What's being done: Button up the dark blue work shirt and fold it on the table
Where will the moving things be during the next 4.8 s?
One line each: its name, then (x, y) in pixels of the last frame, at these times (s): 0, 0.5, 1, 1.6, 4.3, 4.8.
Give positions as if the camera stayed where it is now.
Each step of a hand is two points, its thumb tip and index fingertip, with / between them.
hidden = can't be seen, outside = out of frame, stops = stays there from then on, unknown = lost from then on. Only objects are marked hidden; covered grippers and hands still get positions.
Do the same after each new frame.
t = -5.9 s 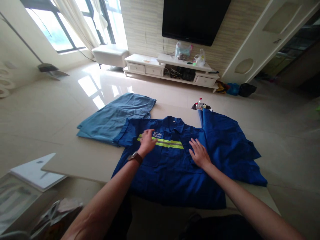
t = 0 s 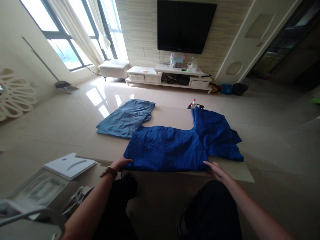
dark blue work shirt: (166, 149) (168, 150) (230, 144) (228, 121) hidden hidden
lighter blue work shirt with yellow stripes: hidden hidden hidden hidden outside (196, 185)
left hand: (132, 155)/(128, 155) (112, 142)/(106, 143) unknown
right hand: (202, 162)/(206, 164) (216, 146)/(215, 144) outside (217, 141)/(216, 143) outside/(284, 232) (252, 104)/(255, 107)

